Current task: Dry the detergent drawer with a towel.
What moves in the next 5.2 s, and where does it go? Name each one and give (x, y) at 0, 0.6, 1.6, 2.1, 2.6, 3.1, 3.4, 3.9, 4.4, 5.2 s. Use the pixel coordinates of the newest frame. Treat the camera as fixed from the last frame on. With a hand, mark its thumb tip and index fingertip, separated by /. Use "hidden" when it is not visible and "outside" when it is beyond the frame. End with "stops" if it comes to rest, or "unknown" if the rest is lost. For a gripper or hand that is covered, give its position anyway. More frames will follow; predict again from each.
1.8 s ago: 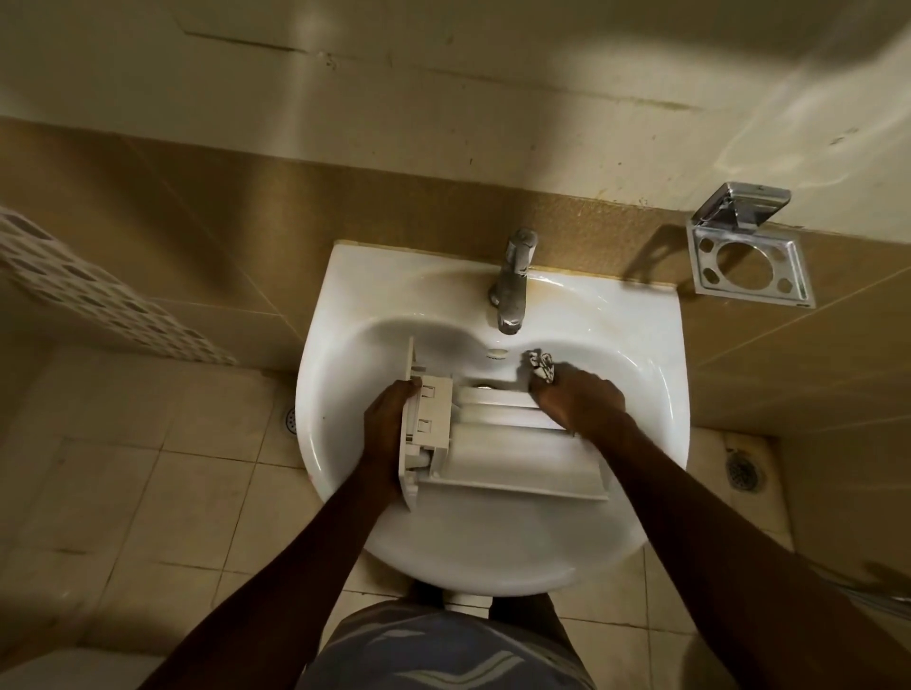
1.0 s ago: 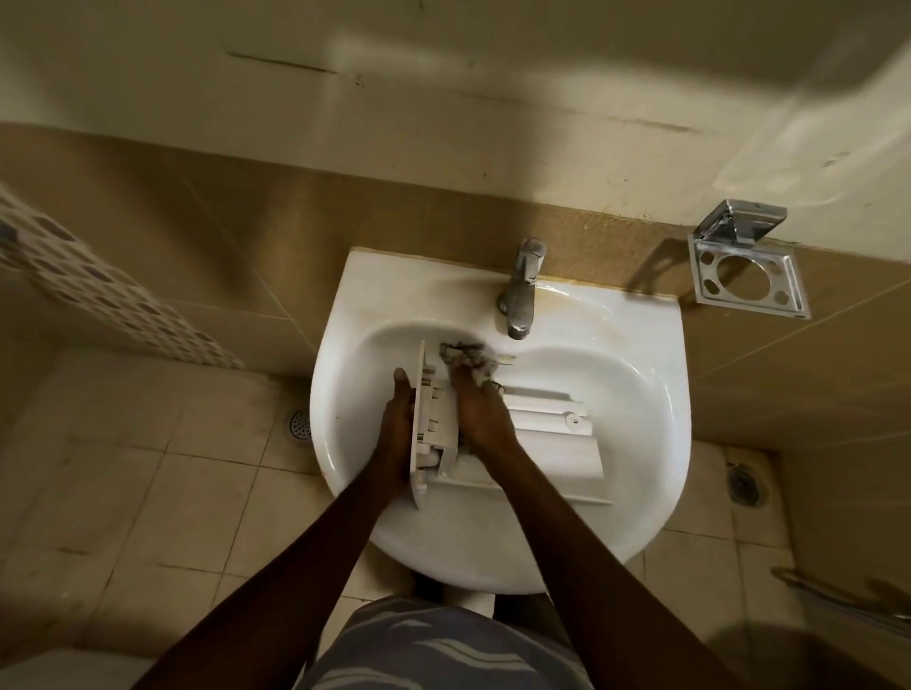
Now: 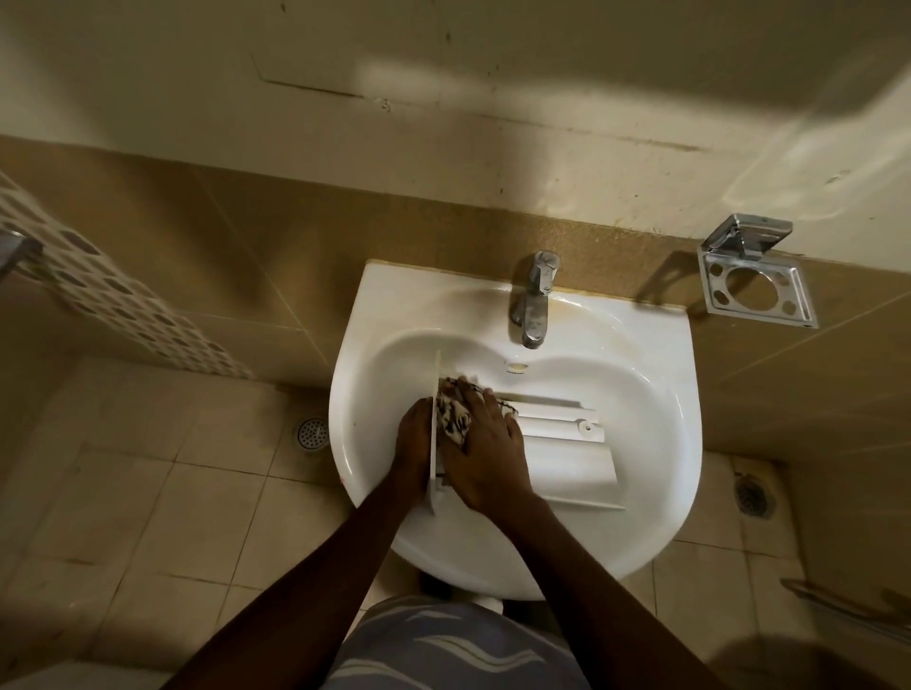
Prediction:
white plastic detergent drawer: (525, 450) (512, 445) (517, 443) (514, 433) (515, 438) (516, 440) (518, 439) (513, 436) (516, 434) (524, 438)
black and white checked towel: (457, 408) (554, 416) (560, 427) (541, 383) (580, 386) (593, 389) (518, 391) (553, 402) (567, 419) (589, 401)
left hand: (433, 405)/(457, 407) (431, 385)/(459, 406) (462, 381)/(475, 407) (459, 404)/(467, 367) (453, 411)/(455, 370) (451, 414)/(457, 376) (455, 406)/(465, 379) (459, 394)/(463, 388) (459, 393)/(461, 395) (434, 352)/(468, 388)
right hand: (444, 428)/(453, 376) (542, 425)/(564, 400) (546, 441)/(563, 408) (522, 384)/(537, 379) (570, 391)/(583, 409) (583, 393)/(598, 408) (479, 417)/(497, 367) (516, 418)/(533, 374) (528, 435)/(552, 397) (582, 403)/(589, 411)

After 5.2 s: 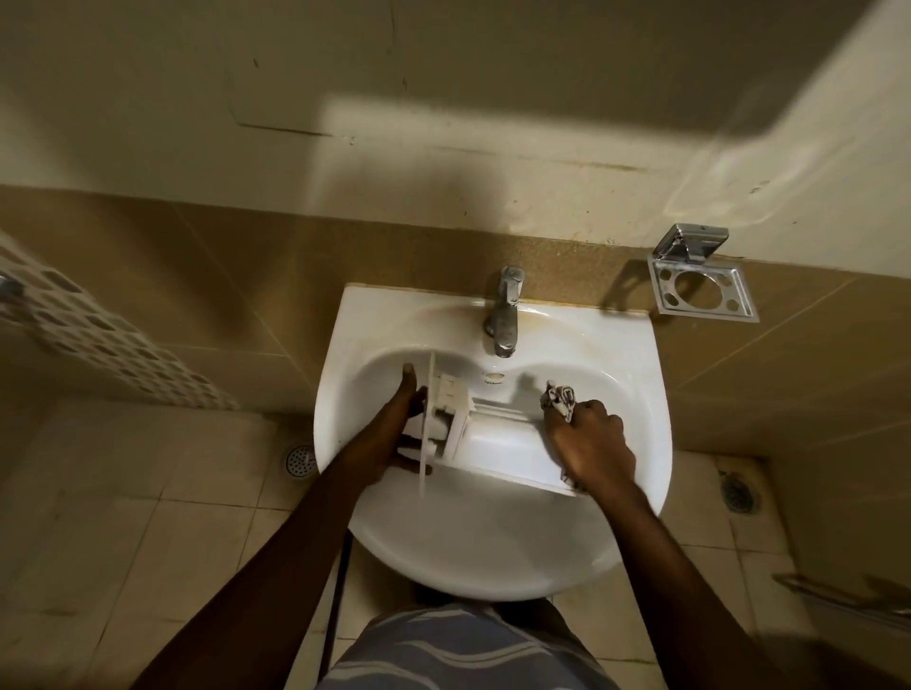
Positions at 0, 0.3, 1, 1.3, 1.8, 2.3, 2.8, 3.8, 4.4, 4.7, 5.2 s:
black and white checked towel: (561, 403) (572, 387) (535, 396) (622, 363) (498, 401) (497, 420) (497, 417) (478, 444) (504, 441) (507, 469) (473, 466)
left hand: (411, 365)/(447, 399) (425, 389)/(432, 414) (418, 359)/(429, 395) (420, 367)/(437, 413) (433, 365)/(442, 413) (432, 367)/(440, 414) (427, 368)/(441, 410) (428, 366)/(453, 396) stops
right hand: (554, 405)/(563, 413) (561, 392)/(570, 418) (536, 403)/(534, 394) (617, 371)/(603, 373) (482, 427)/(499, 399) (500, 423)/(497, 412) (498, 430)/(492, 425) (474, 461)/(475, 437) (493, 455)/(491, 444) (509, 513)/(495, 470) (473, 471)/(472, 466)

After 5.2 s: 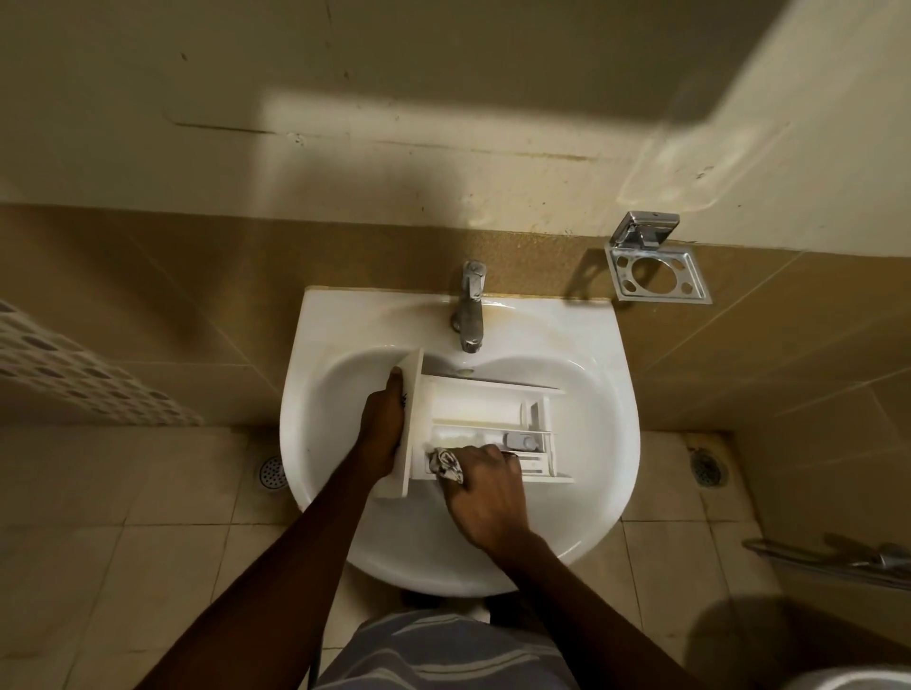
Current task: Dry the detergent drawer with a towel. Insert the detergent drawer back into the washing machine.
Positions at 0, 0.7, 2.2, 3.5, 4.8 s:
white plastic detergent drawer: (478, 428) (474, 430) (538, 411) (494, 407) outside
black and white checked towel: (447, 464) (507, 417) (515, 402) (683, 270) hidden
left hand: (396, 370)/(420, 396) (394, 373)/(419, 402) (433, 340)/(463, 365) (364, 353)/(411, 365) unknown
right hand: (446, 469)/(446, 464) (512, 400)/(493, 399) (516, 426)/(504, 401) (600, 377)/(600, 350) outside

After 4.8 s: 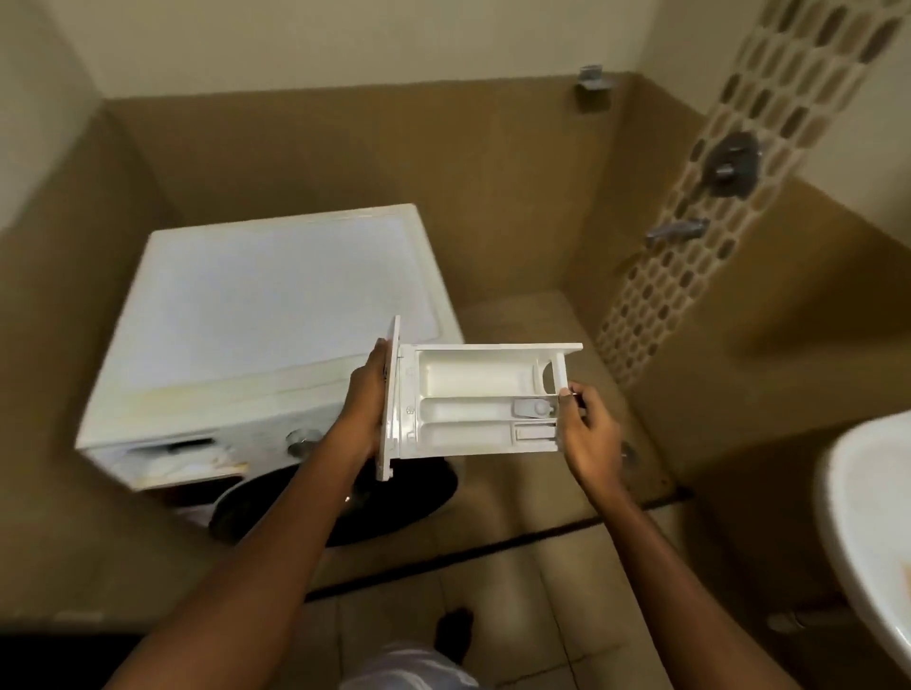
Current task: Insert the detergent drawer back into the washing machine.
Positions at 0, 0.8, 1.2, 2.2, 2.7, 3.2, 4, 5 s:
white plastic detergent drawer: (475, 400) (55, 518) (64, 553) (146, 538) (181, 498) (200, 461) (170, 500) (169, 451)
left hand: (386, 340)/(412, 358) outside outside (57, 633)/(107, 595) (99, 562)/(133, 535) (124, 484)/(164, 465) (94, 562)/(120, 533) (125, 451)/(132, 454)
right hand: (568, 393)/(556, 391) (173, 453)/(185, 448) (135, 481)/(132, 465) (196, 461)/(195, 461) (205, 417)/(192, 393) (204, 413)/(194, 392) (204, 412)/(194, 392) (207, 398)/(205, 380)

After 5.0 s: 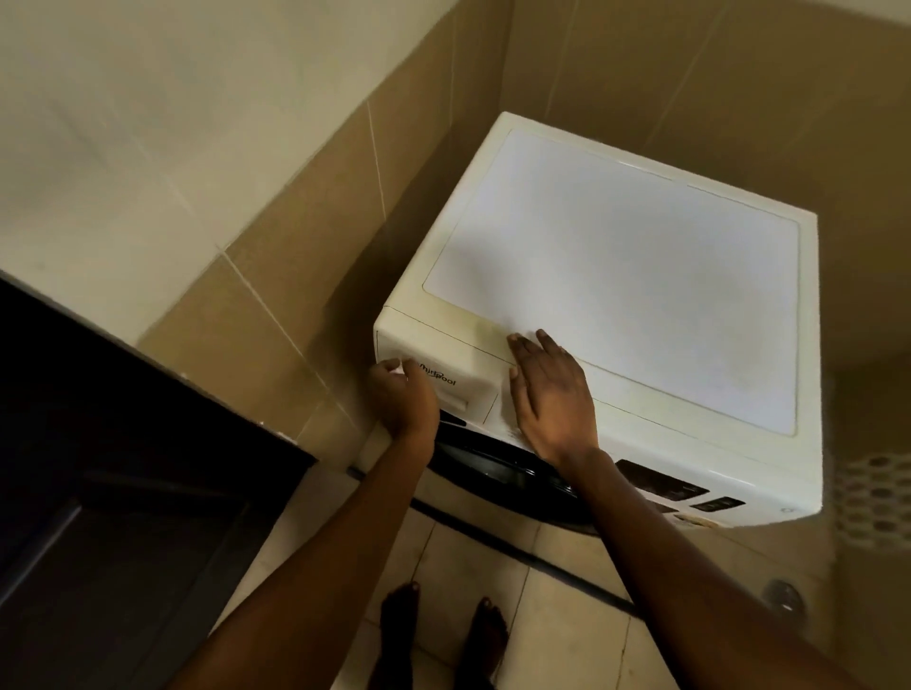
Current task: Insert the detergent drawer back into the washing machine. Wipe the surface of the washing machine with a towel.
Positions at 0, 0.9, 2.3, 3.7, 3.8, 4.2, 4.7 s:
left hand: (407, 360)/(408, 362) (776, 500)/(792, 387) unknown
right hand: (517, 368)/(516, 339) (856, 586)/outside unknown

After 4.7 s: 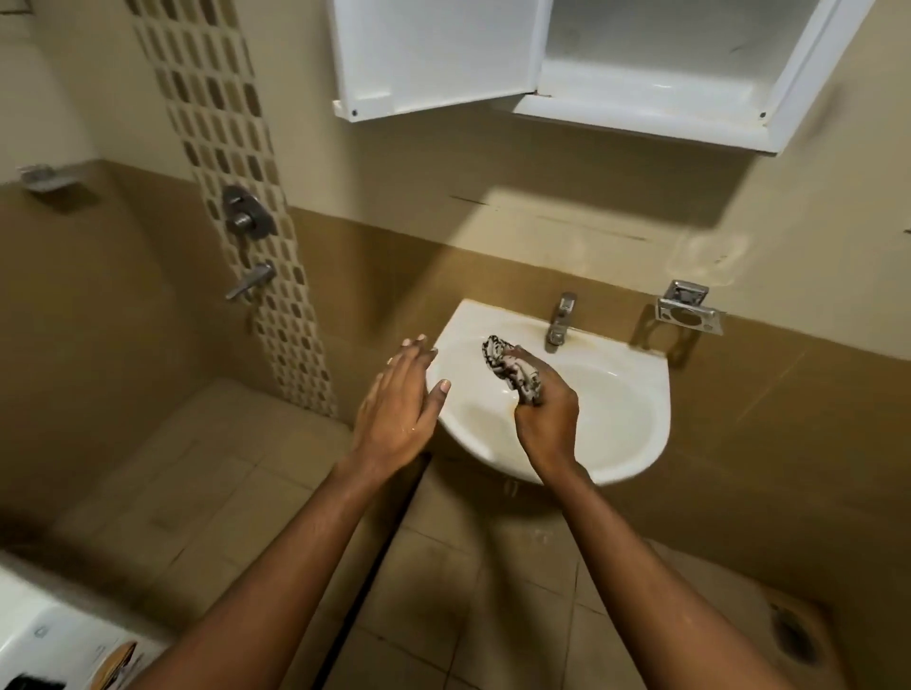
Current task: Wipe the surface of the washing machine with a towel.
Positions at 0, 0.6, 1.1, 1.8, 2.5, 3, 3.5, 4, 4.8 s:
black and white checked towel: (511, 368) (252, 634) outside outside hidden outside outside outside outside
left hand: (442, 381)/(433, 350) (162, 662)/(140, 599) outside unknown
right hand: (527, 408)/(507, 359) (307, 599)/(267, 559) outside outside outside outside outside outside outside

